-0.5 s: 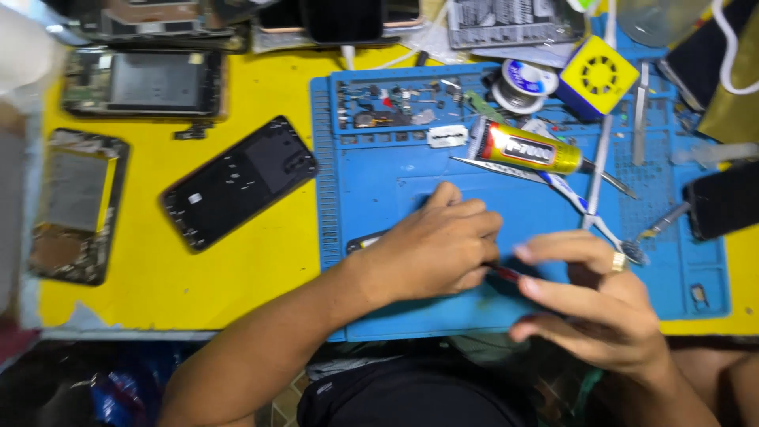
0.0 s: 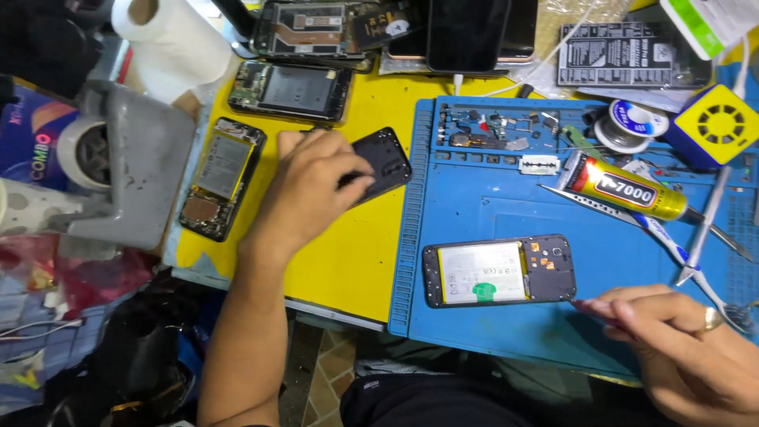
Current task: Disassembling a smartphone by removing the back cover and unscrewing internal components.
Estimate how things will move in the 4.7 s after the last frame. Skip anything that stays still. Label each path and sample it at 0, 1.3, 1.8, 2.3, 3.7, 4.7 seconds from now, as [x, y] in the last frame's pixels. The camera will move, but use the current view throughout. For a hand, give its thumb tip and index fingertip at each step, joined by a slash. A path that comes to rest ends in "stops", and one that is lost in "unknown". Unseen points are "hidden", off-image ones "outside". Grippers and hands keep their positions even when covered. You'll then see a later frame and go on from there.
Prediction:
small red screwdriver: [599, 312] [607, 311] [653, 298] [593, 307] [558, 308] [580, 324]
left hand: [375, 184]/[373, 173] [563, 286]/[545, 300] [566, 257]/[552, 250] [534, 283]/[520, 267] [523, 302]/[523, 290] [551, 292]/[530, 306]
right hand: [627, 324]/[612, 296] [664, 350]/[662, 324] [640, 310]/[700, 281] [586, 321]/[622, 286] [594, 340]/[587, 316] [582, 357]/[598, 337]

